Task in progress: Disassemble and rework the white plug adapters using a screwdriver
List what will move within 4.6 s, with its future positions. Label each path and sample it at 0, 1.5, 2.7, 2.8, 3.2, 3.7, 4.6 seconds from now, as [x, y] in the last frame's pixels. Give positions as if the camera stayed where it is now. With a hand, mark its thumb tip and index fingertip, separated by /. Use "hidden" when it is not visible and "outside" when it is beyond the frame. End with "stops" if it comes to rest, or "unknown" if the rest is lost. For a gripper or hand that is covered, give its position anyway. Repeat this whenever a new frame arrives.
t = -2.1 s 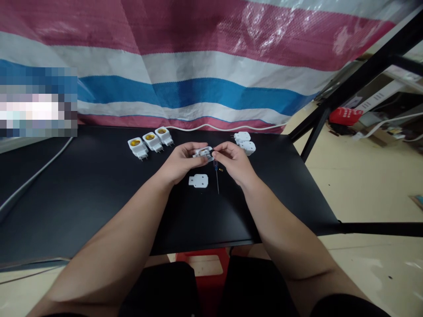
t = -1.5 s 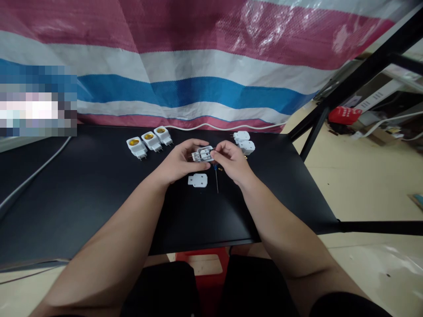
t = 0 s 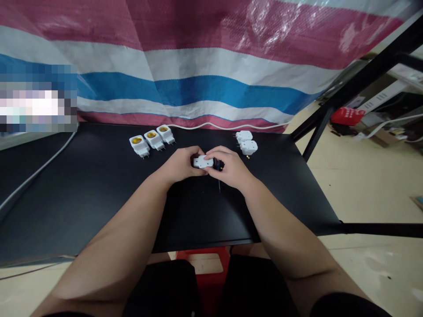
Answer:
white plug adapter body: [204, 164] [202, 163] [257, 160] [252, 159] stops
left hand: [206, 172]/[204, 160] [205, 171]/[201, 158] [204, 160]/[198, 162] [204, 160]/[198, 162] [203, 160]/[198, 163] [202, 158]/[199, 164] [203, 165]/[201, 165]
right hand: [207, 168]/[203, 161] [207, 167]/[205, 165] [255, 166]/[257, 160] [252, 165]/[253, 160] [230, 175]/[222, 169] [233, 171]/[226, 166] [227, 175]/[220, 169]

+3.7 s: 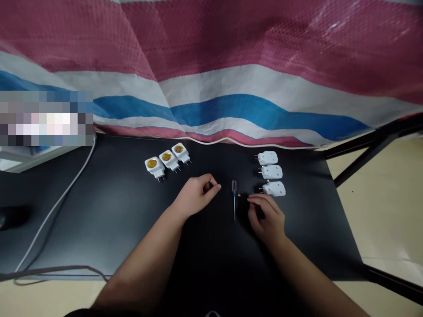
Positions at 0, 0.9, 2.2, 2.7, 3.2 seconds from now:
white plug adapter with brass socket: [181, 153] [181, 153] [187, 156] [185, 147] [210, 178]
small brass screw: [239, 195] [240, 195] [270, 205] stops
left hand: [220, 187]/[216, 190] [220, 193]/[218, 190] [195, 158]/[196, 152] [188, 152]/[191, 140] [212, 182]/[203, 180]
right hand: [252, 204]/[246, 200] [245, 207]/[238, 197] [268, 211]/[264, 212] [231, 200]/[228, 194] [234, 201]/[231, 196]

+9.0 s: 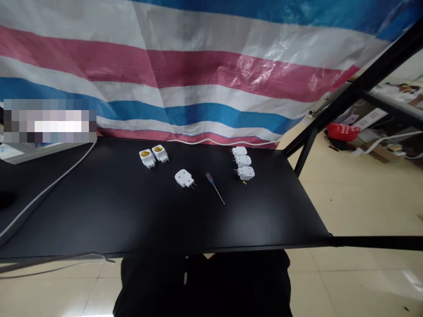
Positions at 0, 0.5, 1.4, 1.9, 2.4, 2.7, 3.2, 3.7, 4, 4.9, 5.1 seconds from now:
small blue-handled screwdriver: [214, 186] [214, 186] [214, 186] [214, 186] [214, 185] [214, 183] [212, 181] [216, 174] [220, 175] [217, 163] [214, 166]
white plug adapter with brass socket: [184, 179] [184, 179] [184, 179] [187, 180] [187, 180] [189, 173] [189, 172] [190, 170] [192, 171] [193, 174] [188, 171]

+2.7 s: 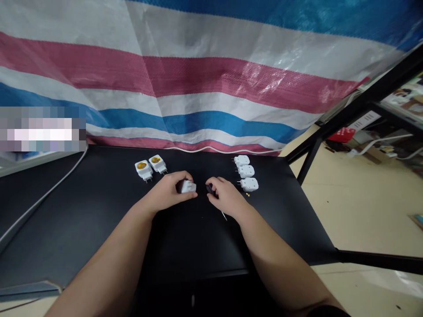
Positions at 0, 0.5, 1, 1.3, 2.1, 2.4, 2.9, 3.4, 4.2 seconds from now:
small blue-handled screwdriver: [214, 195] [212, 192] [217, 185] [222, 188] [218, 175] [214, 177] [214, 181] stops
left hand: [197, 195]/[192, 185] [198, 192]/[192, 179] [194, 192]/[191, 177] [190, 190]/[199, 174] [189, 194]/[201, 179] [186, 194]/[197, 176] [193, 182]/[195, 172] [190, 184]/[191, 174] [194, 182]/[194, 179]
right hand: [210, 194]/[206, 188] [211, 194]/[206, 186] [212, 177]/[210, 179] [220, 169]/[220, 172] [227, 166]/[229, 169] [219, 169]/[219, 175] [218, 174]/[218, 184] [214, 178]/[215, 185] [213, 183]/[211, 180]

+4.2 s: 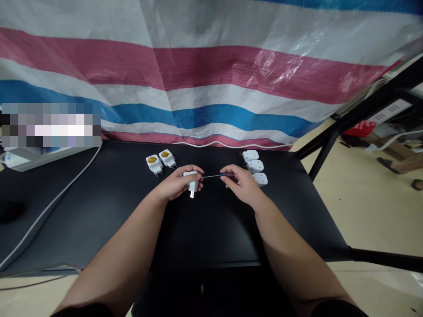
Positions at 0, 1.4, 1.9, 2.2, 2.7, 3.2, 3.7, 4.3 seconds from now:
left hand: [203, 175]/[202, 173] [201, 180]/[201, 178] [201, 179]/[201, 178] [200, 179]/[200, 179] [201, 181]/[200, 179] [201, 180]/[200, 179] [201, 182]/[200, 181] [199, 176]/[199, 175]
right hand: [222, 176]/[220, 173] [220, 174]/[225, 184] [221, 175]/[219, 178] [218, 176]/[220, 177] [218, 178]/[219, 176] [218, 177]/[221, 180] [221, 172]/[222, 178] [223, 171]/[225, 175]

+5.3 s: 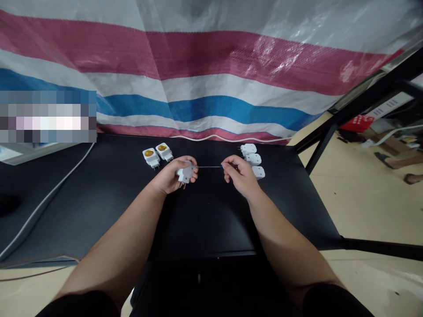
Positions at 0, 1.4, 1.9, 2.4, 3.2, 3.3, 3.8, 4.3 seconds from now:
small blue-handled screwdriver: [217, 166] [219, 168] [221, 169] [220, 169] [220, 171] [220, 171] [220, 171] [219, 175]
left hand: [191, 165]/[194, 164] [194, 167]/[197, 167] [200, 172]/[201, 170] [200, 175]/[197, 169] [203, 172]/[197, 172] [204, 172]/[198, 172] [205, 175]/[201, 175] [205, 177]/[200, 178]
right hand: [221, 162]/[223, 166] [221, 166]/[223, 169] [225, 165]/[226, 169] [222, 165]/[224, 169] [220, 162]/[224, 178] [220, 163]/[226, 178] [221, 174]/[222, 171] [219, 169]/[223, 181]

